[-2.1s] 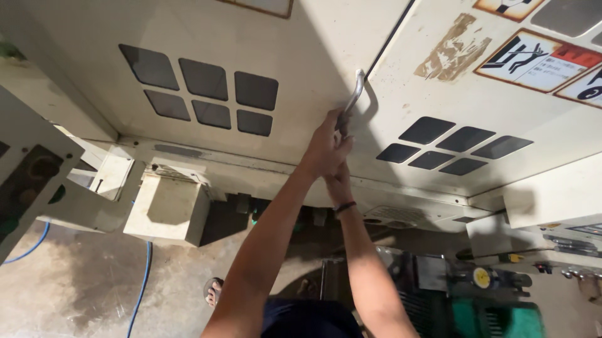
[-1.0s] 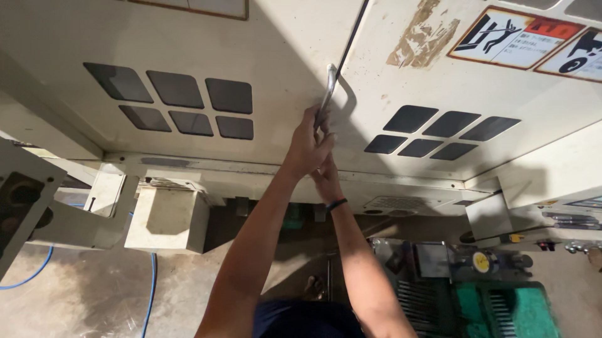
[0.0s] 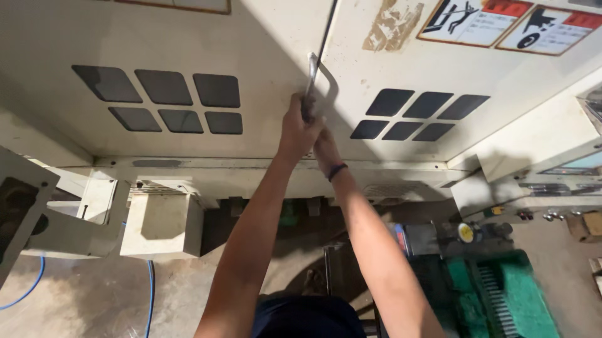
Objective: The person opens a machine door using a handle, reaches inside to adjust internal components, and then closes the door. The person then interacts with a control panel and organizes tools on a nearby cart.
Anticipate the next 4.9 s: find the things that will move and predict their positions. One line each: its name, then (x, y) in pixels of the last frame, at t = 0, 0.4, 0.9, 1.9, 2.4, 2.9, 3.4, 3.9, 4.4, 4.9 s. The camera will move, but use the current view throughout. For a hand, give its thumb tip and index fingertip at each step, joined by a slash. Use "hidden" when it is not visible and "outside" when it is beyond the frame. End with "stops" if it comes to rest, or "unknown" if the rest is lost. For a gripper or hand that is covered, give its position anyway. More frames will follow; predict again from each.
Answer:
cream sliding machine door with torn sticker: (425, 83) (425, 83) (425, 83) (425, 83) (425, 83) (425, 83) (425, 83) (428, 75) (418, 70) (426, 74)
right hand: (311, 128)/(305, 119) (313, 122)/(302, 116) (304, 130)/(300, 121) (305, 127)/(299, 117) (309, 124)/(307, 109) (313, 119)/(306, 107) (305, 120)/(306, 108) (305, 123)/(307, 123) (311, 122)/(309, 117) (314, 116)/(304, 106)

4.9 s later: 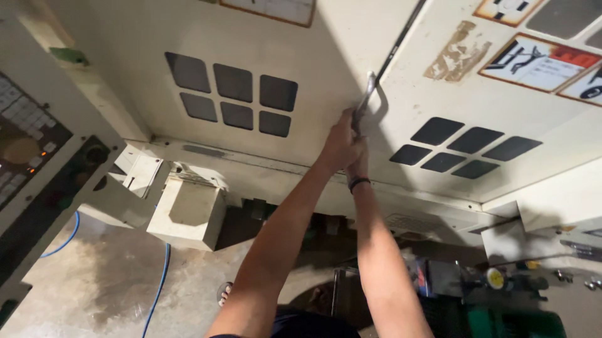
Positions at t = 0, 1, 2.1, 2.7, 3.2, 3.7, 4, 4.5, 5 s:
cream sliding machine door with torn sticker: (478, 109) (482, 122) stops
right hand: (356, 133)/(348, 123) (340, 142)/(345, 127) (339, 150)/(344, 135) (338, 149)/(346, 132) (338, 148)/(348, 130) (339, 151)/(350, 132) (337, 148)/(344, 135) (339, 149)/(347, 133) (339, 150)/(349, 131)

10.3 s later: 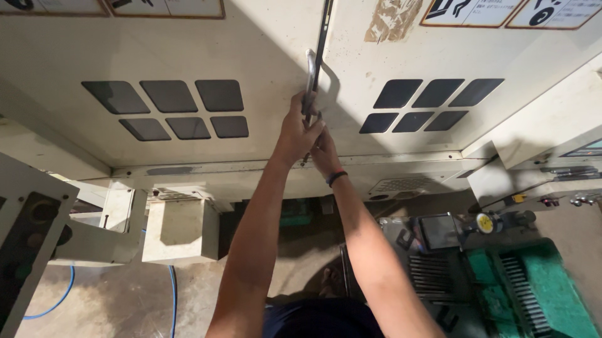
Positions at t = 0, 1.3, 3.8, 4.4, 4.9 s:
cream sliding machine door with metal handle: (177, 88) (179, 88) (74, 106) (19, 87) outside
left hand: (321, 123)/(311, 94) (322, 118)/(305, 87) (123, 105)/(109, 105) (98, 112)/(83, 114) (101, 106)/(83, 105)

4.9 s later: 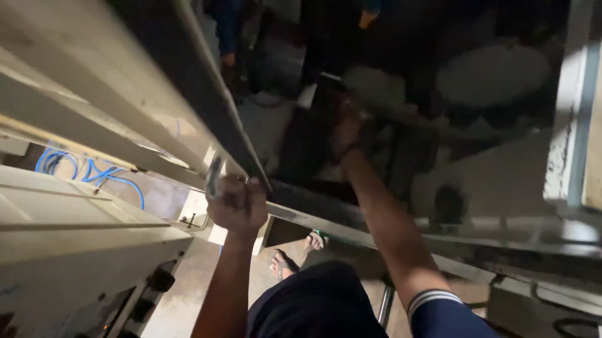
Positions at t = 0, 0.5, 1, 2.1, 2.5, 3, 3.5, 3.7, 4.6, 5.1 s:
cream sliding machine door with metal handle: (141, 94) (135, 118) (139, 100) (147, 102) (165, 103) (171, 104) (173, 104) (171, 104) (181, 111) (187, 128)
slim steel rod: hidden hidden (338, 100) (340, 99) (338, 98) (347, 102) (340, 97) (332, 96) (343, 97) (340, 88)
slim steel rod: (331, 77) (331, 77) (331, 77) (331, 77) (331, 77) (331, 77) (331, 77) (331, 77) (321, 78) (328, 132)
left hand: (252, 178)/(235, 176) (250, 179)/(241, 194) (250, 180)/(237, 186) (252, 180)/(237, 184) (254, 180)/(240, 190) (251, 178)/(240, 197) (250, 179)/(241, 197) (250, 180)/(240, 196) (254, 180)/(240, 200) (255, 179)/(235, 181)
right hand: (345, 102)/(334, 105) (361, 95)/(367, 84) (359, 80)/(348, 78) (359, 82)/(346, 77) (363, 79)/(344, 76) (374, 88)/(358, 80) (361, 80)/(348, 75) (352, 80)/(343, 78) (343, 80)/(349, 79) (350, 84)/(345, 76)

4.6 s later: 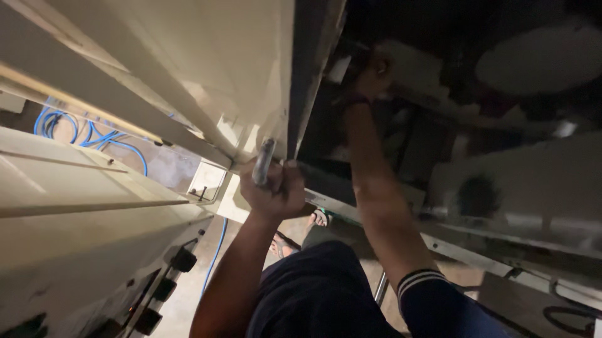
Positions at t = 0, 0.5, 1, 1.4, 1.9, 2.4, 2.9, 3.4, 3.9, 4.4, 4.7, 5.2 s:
cream sliding machine door with metal handle: (226, 75) (230, 96) (227, 86) (229, 80) (230, 111) (313, 162) (376, 201) (426, 232) (426, 232) hidden hidden hidden
slim steel rod: (374, 69) (373, 60) (372, 49) (364, 41) hidden hidden hidden hidden hidden hidden hidden hidden
slim steel rod: (359, 46) (360, 112) (361, 111) (362, 92) (451, 288) outside outside outside outside hidden hidden hidden
left hand: (290, 159)/(275, 180) (290, 157)/(269, 158) (291, 157)/(273, 164) (292, 161)/(271, 167) (282, 165)/(269, 155) (326, 212)/(308, 205) (589, 313)/outside outside outside outside outside outside
right hand: (378, 50)/(384, 50) (385, 56)/(380, 46) (374, 54)/(381, 47) (369, 52)/(380, 42) (392, 225)/(391, 213) outside outside outside outside outside outside outside

